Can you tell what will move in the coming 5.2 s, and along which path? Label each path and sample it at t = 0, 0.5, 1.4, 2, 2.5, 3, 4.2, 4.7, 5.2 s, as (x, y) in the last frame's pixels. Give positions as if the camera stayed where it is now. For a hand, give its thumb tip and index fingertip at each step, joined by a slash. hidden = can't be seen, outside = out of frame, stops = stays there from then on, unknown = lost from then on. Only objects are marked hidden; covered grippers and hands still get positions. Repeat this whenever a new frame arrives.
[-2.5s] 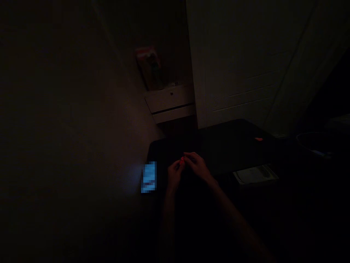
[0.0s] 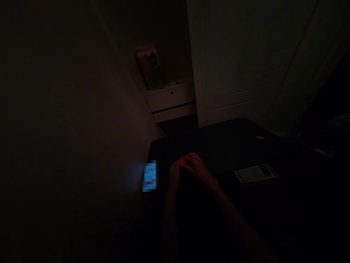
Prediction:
purple paper: hidden hidden hidden (194, 164) (195, 162) (197, 159) (204, 160) stops
right hand: (182, 164)/(180, 160) (184, 159)/(181, 159) (184, 161)/(180, 161) (197, 161)/(196, 154) (199, 161)/(197, 156) (198, 151)/(196, 147) (183, 164)/(183, 163) (183, 165)/(183, 166) (181, 166)/(183, 167)

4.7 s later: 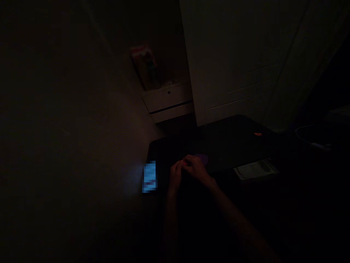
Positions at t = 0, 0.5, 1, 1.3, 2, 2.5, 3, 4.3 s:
right hand: (183, 164)/(183, 165) (181, 165)/(183, 166) (182, 162)/(184, 164) (182, 158)/(184, 161) (183, 157)/(185, 158) (183, 160)/(183, 159) (184, 163)/(185, 164) (183, 163)/(180, 153)

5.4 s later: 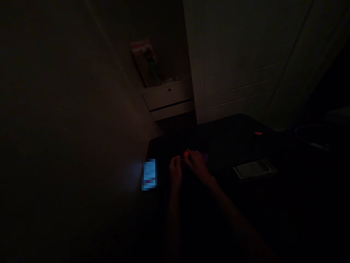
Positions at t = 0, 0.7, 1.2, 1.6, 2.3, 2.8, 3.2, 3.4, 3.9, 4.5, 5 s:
small red-orange folded paper: (186, 154) (190, 152) (185, 154) (184, 156) (182, 159) (181, 160) (181, 161) (179, 161) (179, 159) (181, 159) (182, 157)
left hand: (179, 157)/(180, 157) (181, 157)/(183, 158) (183, 157)/(183, 155) (188, 160)/(184, 154) (185, 160)/(185, 158) (181, 160)/(185, 163) (179, 162)/(183, 163) (178, 161)/(182, 164) (180, 158)/(182, 160) (180, 157)/(184, 162) (182, 158)/(183, 157)
right hand: (185, 157)/(184, 151) (190, 152)/(188, 157) (186, 153)/(185, 160) (184, 155)/(181, 163) (185, 158)/(182, 157) (184, 161)/(180, 160) (182, 165)/(177, 161) (181, 165)/(176, 161) (182, 164)/(177, 157) (182, 163)/(179, 158) (183, 161)/(180, 157)

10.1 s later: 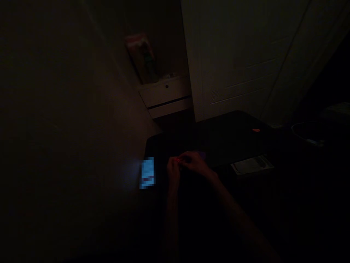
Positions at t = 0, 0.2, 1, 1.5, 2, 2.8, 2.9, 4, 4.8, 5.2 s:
left hand: (177, 158)/(179, 160) (179, 157)/(180, 157) (182, 157)/(184, 154) (186, 162)/(186, 154) (183, 159)/(187, 157) (182, 159)/(184, 160) (181, 159)/(183, 160) (181, 157)/(182, 155) (187, 161)/(186, 160) (185, 161)/(185, 159)
right hand: (179, 162)/(178, 159) (180, 158)/(179, 157) (183, 157)/(181, 154) (185, 157)/(185, 157) (185, 155)/(184, 157) (183, 158)/(181, 160) (182, 160)/(179, 159) (182, 155)/(179, 155) (183, 155)/(185, 157) (185, 156)/(183, 158)

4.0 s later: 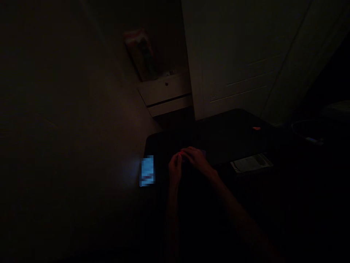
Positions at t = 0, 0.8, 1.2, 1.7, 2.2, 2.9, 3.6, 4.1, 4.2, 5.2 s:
left hand: (181, 155)/(182, 153) (187, 159)/(186, 158) (185, 159)/(185, 157) (178, 157)/(181, 159) (178, 157)/(181, 157) (181, 156)/(183, 156) (182, 156)/(183, 161) (182, 158)/(183, 163) stops
right hand: (182, 154)/(179, 153) (183, 153)/(185, 155) (185, 154)/(183, 156) (180, 158)/(177, 157) (180, 160)/(176, 153) (182, 154)/(178, 154) (182, 153)/(177, 154) (181, 155)/(178, 152) (180, 155)/(179, 155) (181, 161)/(181, 160)

